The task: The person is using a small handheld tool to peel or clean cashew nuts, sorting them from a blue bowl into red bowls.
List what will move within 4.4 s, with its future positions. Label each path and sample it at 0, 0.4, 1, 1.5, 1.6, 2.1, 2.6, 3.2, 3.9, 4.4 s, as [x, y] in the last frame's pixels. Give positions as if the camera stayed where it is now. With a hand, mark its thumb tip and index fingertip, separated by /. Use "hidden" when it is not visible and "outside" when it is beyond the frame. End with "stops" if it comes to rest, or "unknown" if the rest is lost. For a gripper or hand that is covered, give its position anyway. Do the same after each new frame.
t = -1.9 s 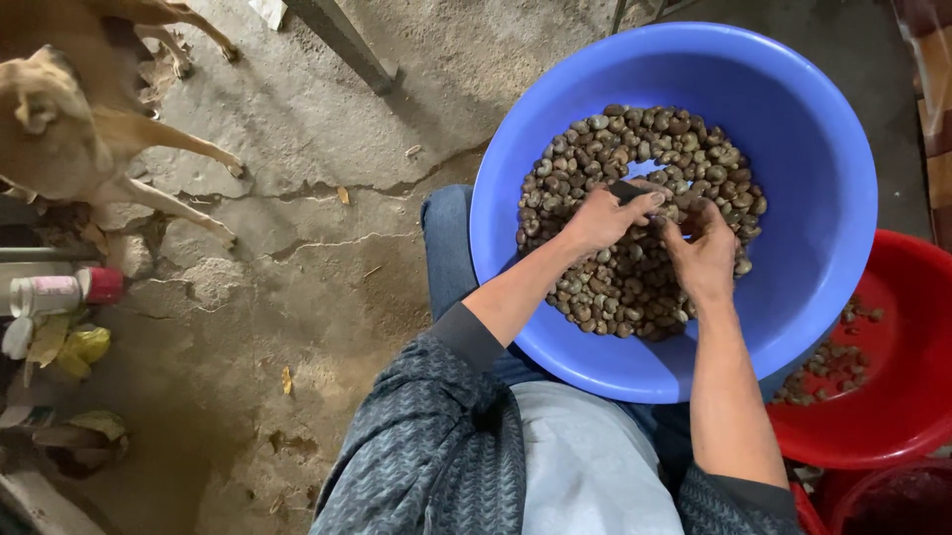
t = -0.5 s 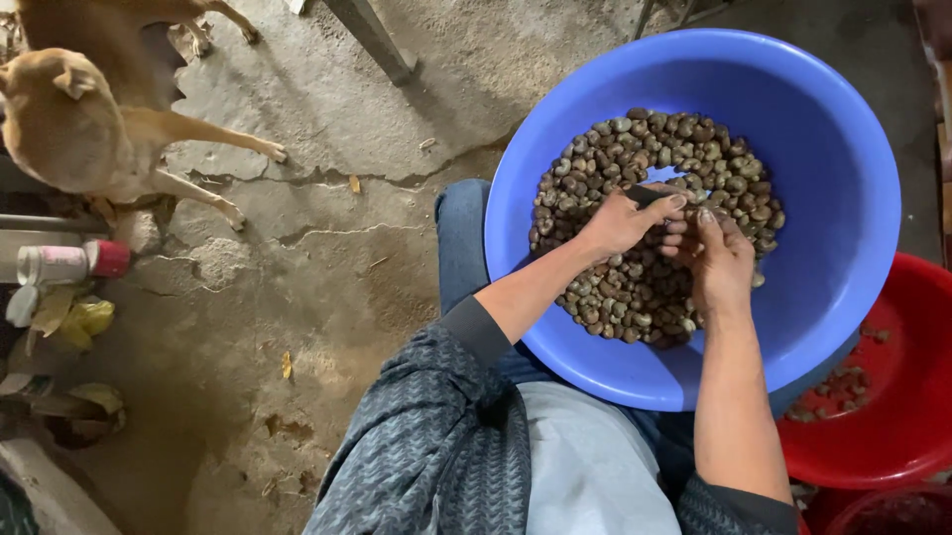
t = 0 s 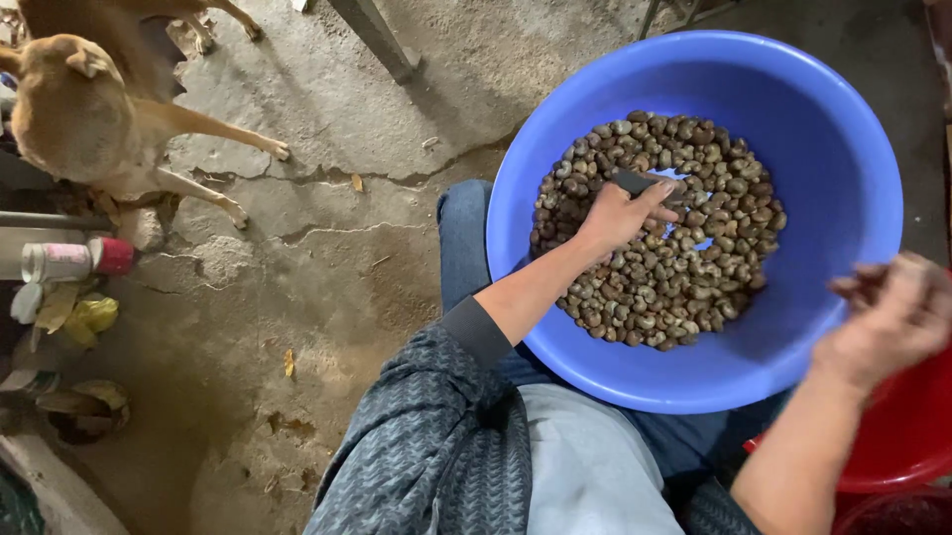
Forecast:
small dark peeling knife: [637, 183] [639, 187] [628, 180] [630, 177] [632, 175] [638, 177] [663, 197] [654, 193] stops
brown cashew nut: hidden hidden hidden hidden hidden hidden [697, 205] [697, 209] [687, 218] [688, 222]
left hand: [666, 190]/[675, 189] [662, 193]/[673, 190] [656, 173]/[662, 172] [667, 175]/[673, 179] [668, 178]/[669, 176] [668, 181]/[673, 180] [682, 200]/[696, 199] [700, 189]/[692, 212] [690, 202]/[690, 207] [691, 196]/[675, 232]
right hand: [911, 263]/[900, 262] [863, 347]/[861, 350] [638, 259]/[654, 233] [649, 265]/[643, 231] [649, 260]/[638, 235] [656, 243]/[668, 231] [703, 211]/[708, 202] [702, 214]/[710, 205] [687, 224]/[707, 212] [685, 228]/[702, 223]

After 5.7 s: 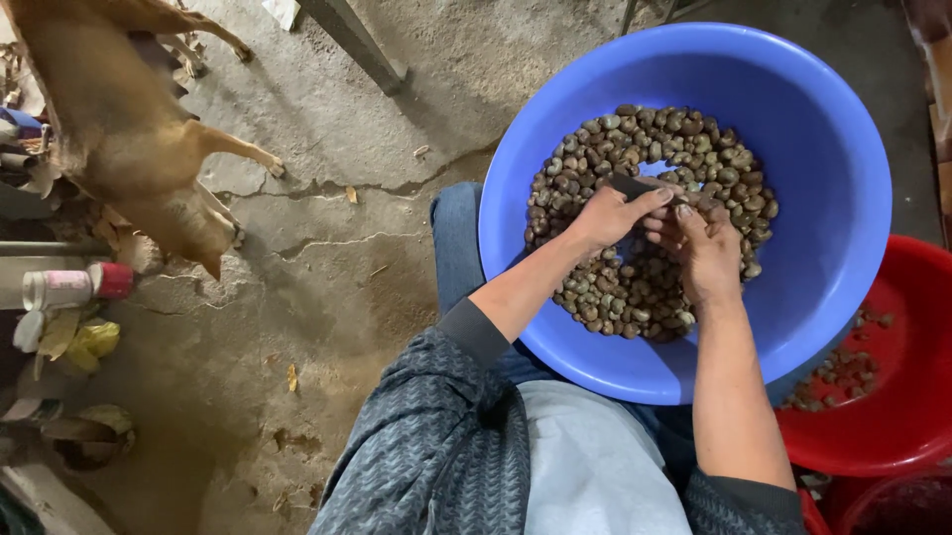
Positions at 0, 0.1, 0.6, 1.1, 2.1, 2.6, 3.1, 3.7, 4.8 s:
small dark peeling knife: [634, 187] [633, 188] [638, 190] [615, 176] [612, 169] [636, 183] [635, 183] [628, 185] [641, 182]
left hand: [665, 187]/[670, 191] [662, 187]/[668, 197] [686, 202]/[683, 207] [647, 179]/[652, 172] [640, 170]/[641, 178] [669, 183]/[672, 178] [672, 185]/[676, 187] [669, 182]/[666, 186] [674, 192]/[680, 188]
right hand: [685, 207]/[686, 201] [683, 208]/[684, 203] [694, 206]/[692, 205] [916, 311]/[914, 304] [656, 226]/[647, 195] [674, 206]/[678, 200] [681, 207]/[687, 190] [672, 211]/[678, 197] [682, 199]/[672, 207]

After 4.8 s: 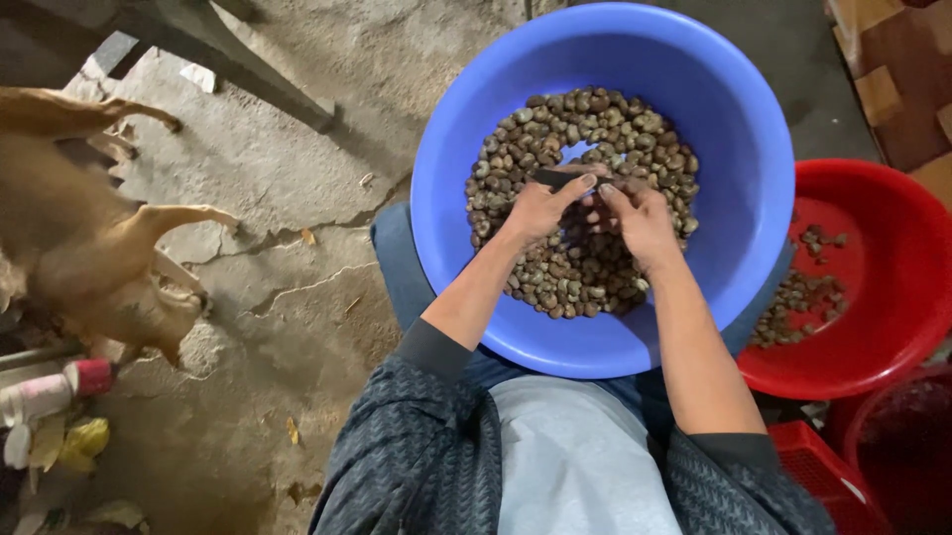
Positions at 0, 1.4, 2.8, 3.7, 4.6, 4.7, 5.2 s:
small dark peeling knife: [558, 178] [535, 172] [553, 186] [559, 191] [569, 193] stops
left hand: [590, 181]/[597, 176] [563, 170]/[569, 158] [577, 185]/[587, 177] [580, 184]/[588, 178] [604, 196]/[610, 191] [600, 193]/[606, 187] [597, 192]/[607, 183]
right hand: [604, 184]/[597, 194] [857, 270]/[879, 260] [609, 194]/[600, 186] [616, 196]/[610, 192] [615, 195]/[619, 179] [609, 198]/[611, 186] [619, 197]/[611, 179]

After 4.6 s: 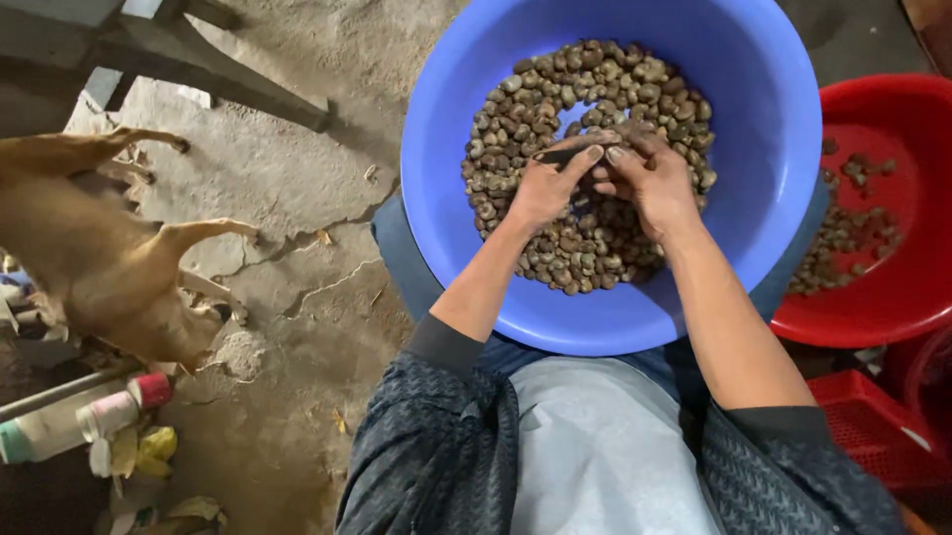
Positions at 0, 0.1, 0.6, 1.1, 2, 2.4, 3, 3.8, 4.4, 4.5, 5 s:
small dark peeling knife: [562, 158] [562, 158] [560, 153] [534, 147] [526, 150] [534, 147] [554, 159] stops
brown cashew nut: [610, 150] [607, 154] [612, 153] [687, 142] hidden hidden hidden hidden hidden hidden hidden
left hand: [601, 156]/[607, 149] [596, 152]/[603, 145] [592, 152]/[602, 141] [565, 141]/[571, 129] [554, 144]/[560, 133] [561, 142]/[570, 131] [589, 156]/[598, 142] [582, 158]/[592, 146] [588, 151]/[594, 146] [589, 153]/[597, 153] [580, 148]/[590, 141]
right hand: [616, 152]/[620, 134] [610, 157]/[612, 143] [618, 154]/[608, 135] [684, 145]/[681, 128] unknown

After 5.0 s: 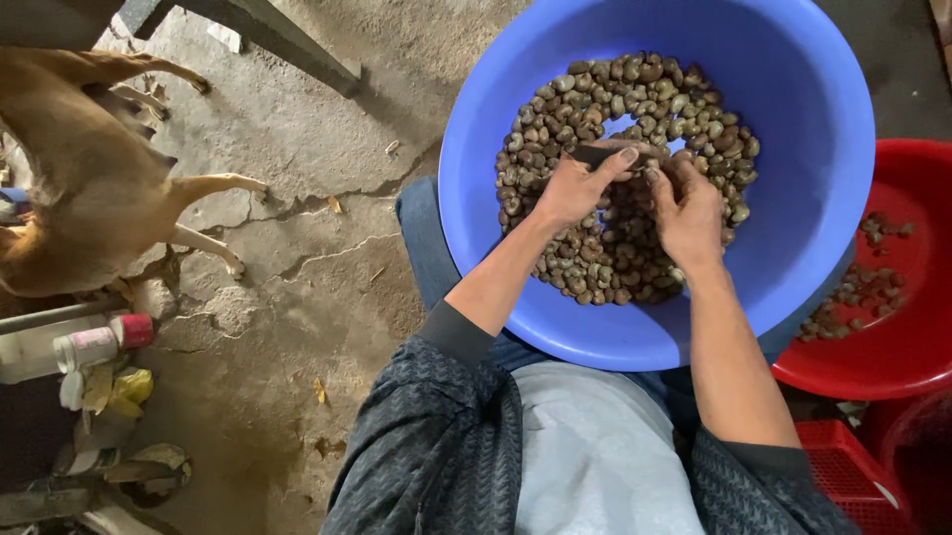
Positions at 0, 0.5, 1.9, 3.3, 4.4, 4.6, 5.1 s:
small dark peeling knife: [598, 156] [603, 159] [588, 139] [603, 155] stops
right hand: [654, 171]/[652, 173] [671, 169]/[673, 175] [682, 193]/[678, 175] [658, 165]/[660, 148] [651, 171]/[656, 154] [653, 170]/[659, 155] [666, 169]/[662, 165]

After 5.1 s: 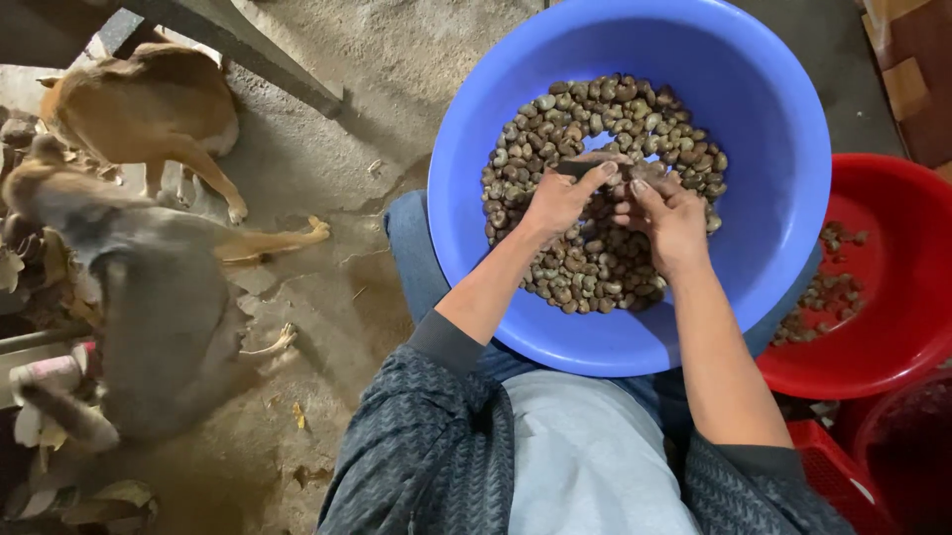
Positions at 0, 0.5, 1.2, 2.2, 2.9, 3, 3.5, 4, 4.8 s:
small dark peeling knife: [579, 169] [583, 171] [560, 166] [557, 160] [570, 164] [570, 165] [566, 162] [565, 164] [574, 169]
left hand: [611, 166]/[624, 160] [628, 163]/[629, 166] [589, 169]/[599, 158] [590, 153]/[593, 154] [600, 160]/[603, 163] [603, 159]/[607, 163] [599, 156]/[606, 156] [600, 155]/[604, 151] [600, 167]/[605, 163]
right hand: [640, 183]/[637, 179] [658, 179]/[647, 184] [840, 290]/[860, 277] [607, 188]/[618, 179] [622, 169]/[625, 160] [619, 171]/[621, 160] [622, 173]/[621, 158] [617, 175]/[625, 163] [601, 187]/[616, 177]

